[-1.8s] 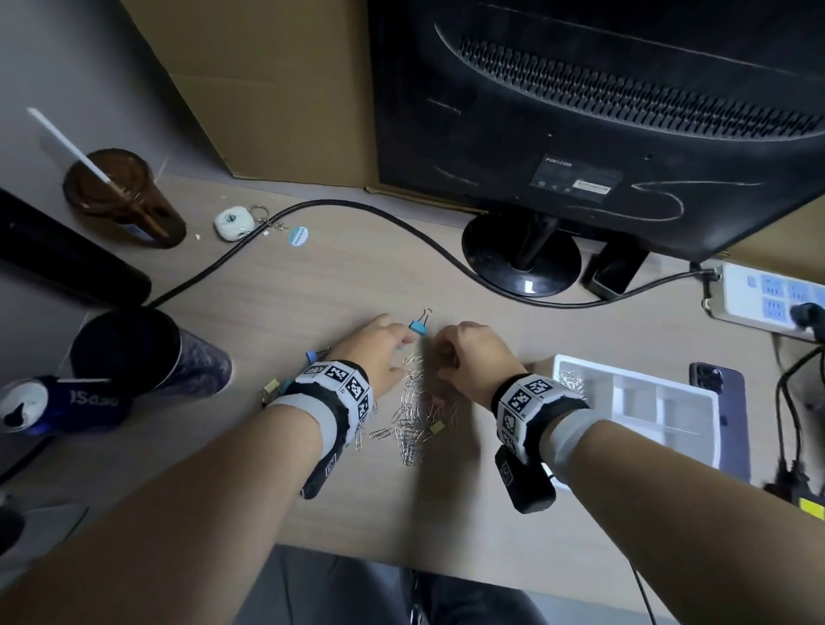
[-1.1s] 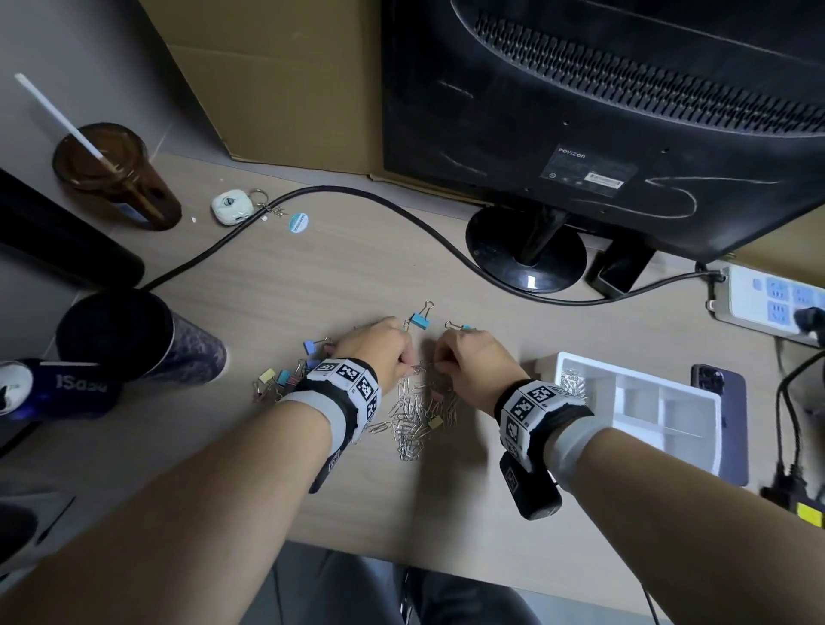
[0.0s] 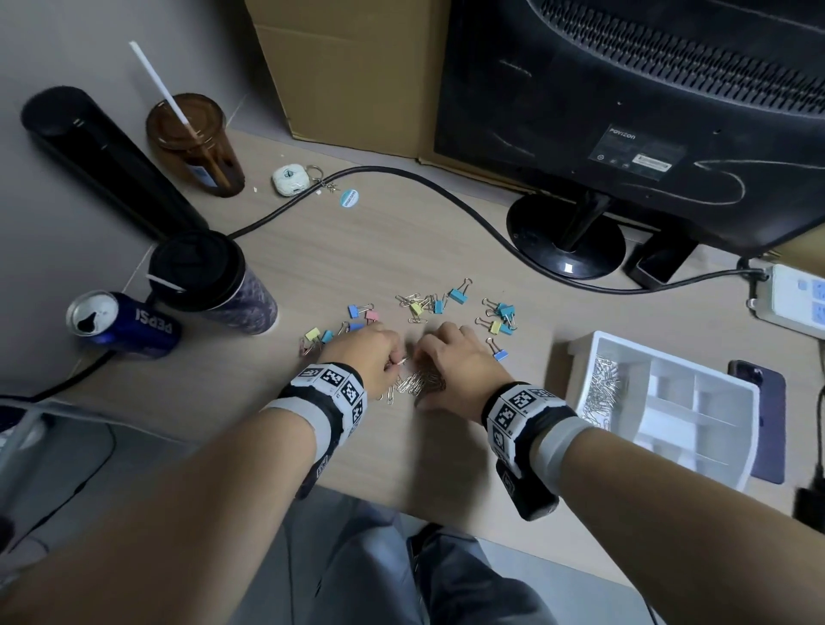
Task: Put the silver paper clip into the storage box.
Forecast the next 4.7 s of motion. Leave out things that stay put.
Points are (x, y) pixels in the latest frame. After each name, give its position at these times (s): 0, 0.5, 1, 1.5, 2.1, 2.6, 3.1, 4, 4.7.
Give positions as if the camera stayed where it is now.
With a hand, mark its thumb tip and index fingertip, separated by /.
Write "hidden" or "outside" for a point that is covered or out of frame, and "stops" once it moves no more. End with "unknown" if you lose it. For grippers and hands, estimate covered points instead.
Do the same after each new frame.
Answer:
bunch of silver paper clips: (410, 383) (397, 369) (398, 367) (395, 366) (394, 369) (398, 369) (408, 374) (525, 334) (595, 383)
left hand: (397, 365)/(397, 361) (398, 389)/(397, 322) (394, 380)/(382, 309) (384, 382)/(370, 308) (391, 379)/(392, 350) (405, 397)/(403, 330) (399, 381)/(397, 365) (478, 358)/(470, 349) (576, 395)/(569, 383)
right hand: (419, 407)/(421, 361) (413, 395)/(405, 365) (417, 358)/(408, 346) (408, 396)/(395, 346) (412, 374)/(404, 362) (412, 399)/(411, 346) (421, 375)/(417, 368) (532, 347)/(542, 352) (618, 411)/(623, 404)

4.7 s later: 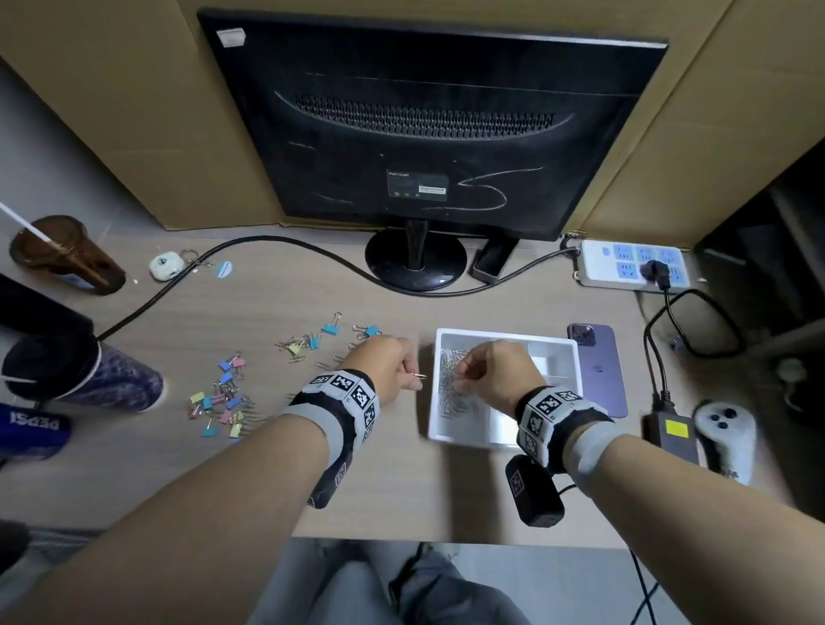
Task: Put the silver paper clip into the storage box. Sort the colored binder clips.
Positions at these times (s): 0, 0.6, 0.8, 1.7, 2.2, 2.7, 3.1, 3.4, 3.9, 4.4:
yellow binder clip: (294, 348) (294, 348) (294, 348) (294, 348) (289, 350) (246, 337) hidden hidden hidden hidden
teal binder clip: (313, 343) (313, 343) (313, 343) (313, 343) (309, 346) (319, 337) (330, 331) (331, 329) stops
small bunch of silver paper clips: hidden hidden hidden hidden hidden (285, 344) (285, 344) (283, 343) (283, 352) (271, 365)
left hand: (420, 386)/(410, 377) (470, 397)/(469, 389) (472, 398)/(469, 383) (292, 349)/(283, 341) (292, 355)/(291, 347) (243, 344)/(244, 337) (252, 343)/(247, 328) (294, 355)/(288, 329) (286, 354)/(281, 353) (268, 370)/(267, 367)
right hand: (464, 391)/(464, 384) (496, 347)/(489, 351) (487, 344)/(481, 348) (346, 347)/(343, 347) (308, 352)/(300, 335) (318, 341)/(317, 334) (339, 324)/(345, 316) (301, 345)/(320, 336) (307, 352)/(297, 353) (315, 358)/(308, 355)

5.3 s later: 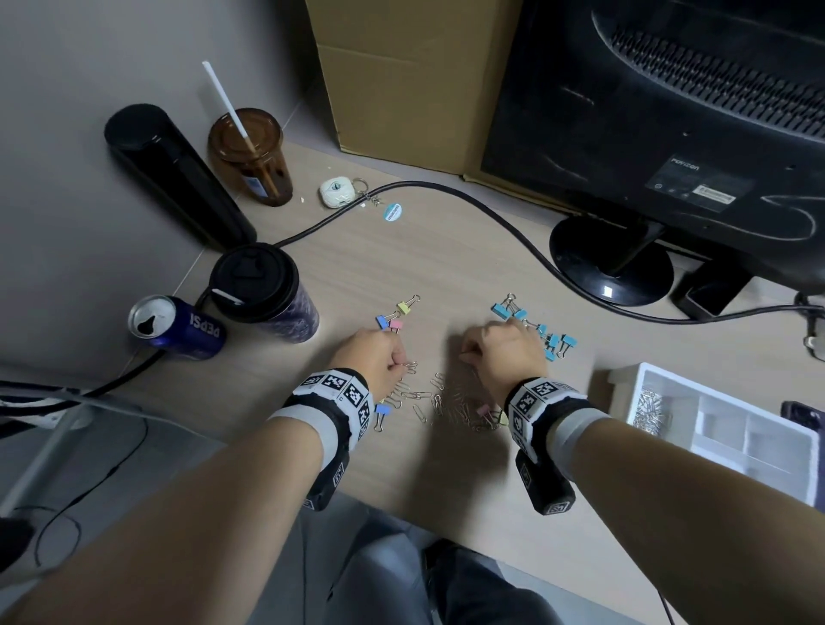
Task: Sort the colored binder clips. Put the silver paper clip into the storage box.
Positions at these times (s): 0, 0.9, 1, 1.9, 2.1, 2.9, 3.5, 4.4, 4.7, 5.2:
small bunch of silver paper clips: (409, 367) (416, 404) (415, 404) (414, 395) (415, 394) (407, 388) (627, 399) (687, 453) hidden hidden
left hand: (402, 365)/(398, 368) (404, 403)/(405, 407) (401, 403)/(402, 406) (404, 394)/(402, 394) (407, 393)/(403, 394) (399, 387)/(399, 388) (608, 394)/(608, 397) (675, 455)/(669, 440) (653, 427)/(648, 426) (450, 375)/(457, 380)
right hand: (465, 360)/(470, 352) (429, 410)/(468, 382) (424, 429)/(468, 376) (427, 406)/(442, 373) (430, 405)/(433, 391) (438, 390)/(446, 386) (693, 395)/(709, 403) (712, 408)/(698, 408) (695, 379)/(682, 378) (539, 393)/(530, 389)

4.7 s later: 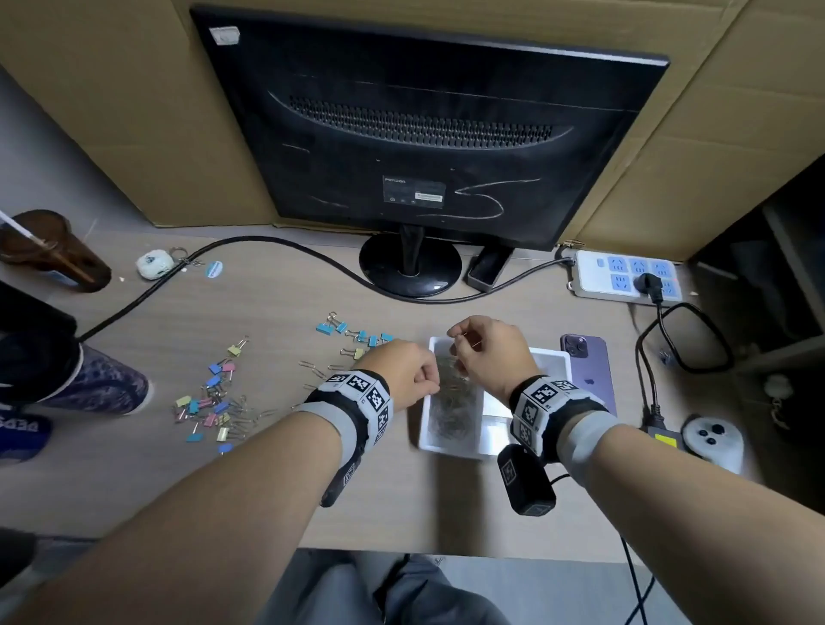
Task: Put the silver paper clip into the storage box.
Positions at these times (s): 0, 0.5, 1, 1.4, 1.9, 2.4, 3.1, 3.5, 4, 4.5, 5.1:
left hand: (435, 386)/(432, 387) (274, 395)/(282, 398) (304, 385)/(314, 365) (313, 375)/(312, 375) (295, 375)/(300, 377) (318, 378)/(310, 365) (286, 381)/(295, 376) (270, 382)/(284, 385) (254, 394)/(268, 405) (242, 406)/(257, 414) (244, 411)/(245, 400)
right hand: (460, 339)/(451, 341) (360, 388)/(354, 387) (351, 386)/(352, 384) (334, 392)/(337, 388) (341, 370)/(344, 355) (338, 376)/(336, 374) (328, 391)/(324, 394) (305, 385)/(304, 384) (297, 377)/(304, 392) (301, 424)/(304, 402) (289, 423)/(290, 418)

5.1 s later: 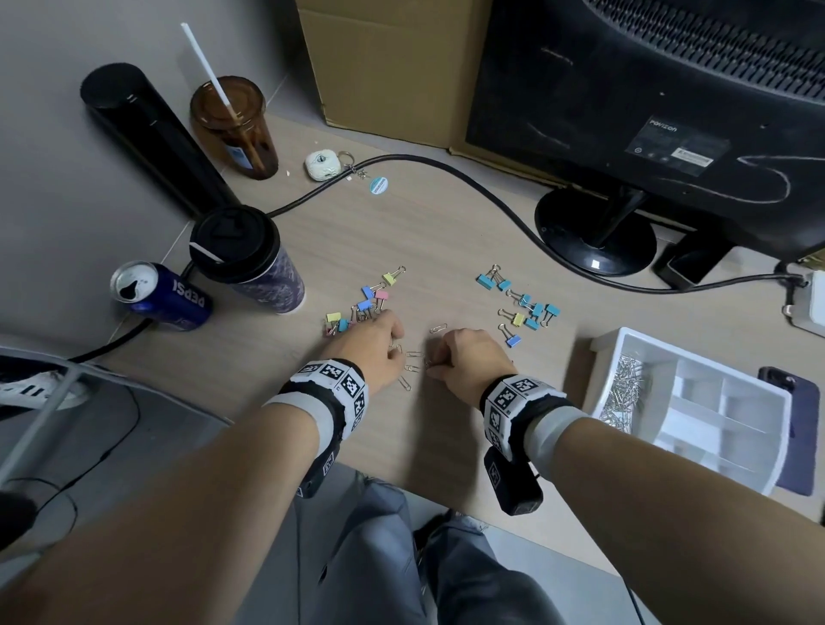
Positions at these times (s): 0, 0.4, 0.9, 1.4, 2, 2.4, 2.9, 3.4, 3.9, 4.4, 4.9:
left hand: (395, 347)/(396, 336) (395, 377)/(391, 341) (390, 369)/(391, 369) (349, 334)/(351, 341) (335, 338)/(336, 337) (330, 333)/(333, 338) (324, 331)/(323, 342) (354, 357)/(353, 338) (355, 354)/(354, 339) (374, 341)/(380, 324) (365, 339)/(369, 333)
right hand: (432, 371)/(436, 367) (435, 365)/(436, 355) (432, 338)/(417, 339) (426, 309)/(417, 340) (370, 369)/(384, 331) (378, 353)/(378, 346) (387, 347)/(390, 342) (384, 345)/(396, 357) (387, 346)/(390, 364) (422, 347)/(415, 357) (395, 369)/(394, 330)

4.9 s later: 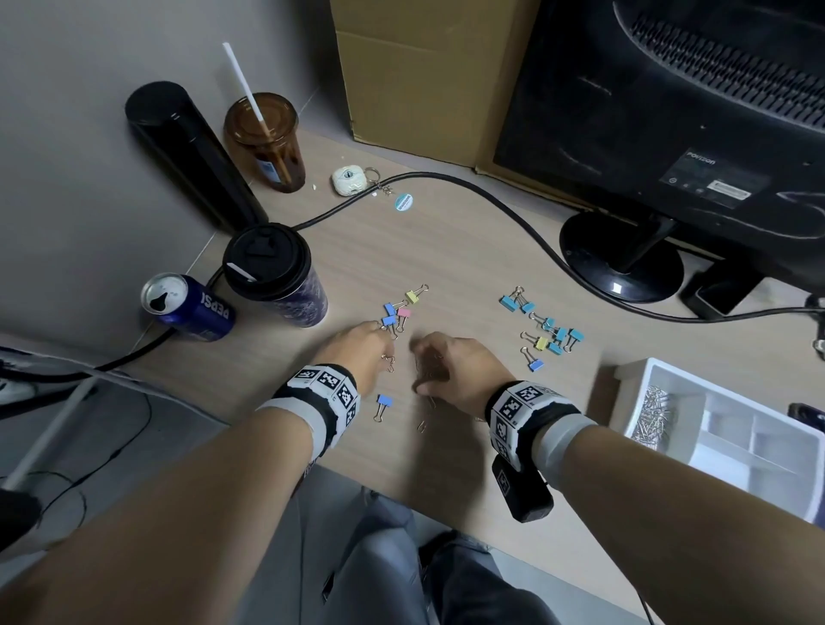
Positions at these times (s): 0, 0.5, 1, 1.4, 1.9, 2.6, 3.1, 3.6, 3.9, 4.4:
left hand: (387, 358)/(391, 351) (367, 354)/(369, 347) (387, 363)/(392, 350) (391, 366)/(390, 355) (382, 378)/(387, 371) (353, 348)/(344, 353) (335, 334)/(328, 346) (335, 334)/(327, 349) (351, 350)/(345, 357) (511, 351)/(501, 361)
right hand: (418, 389)/(417, 350) (424, 380)/(418, 356) (432, 373)/(435, 370) (431, 377)/(433, 378) (432, 360)/(438, 359) (409, 326)/(414, 357) (377, 322)/(393, 333) (394, 313)/(399, 325) (442, 305)/(439, 331) (609, 325)/(603, 357)

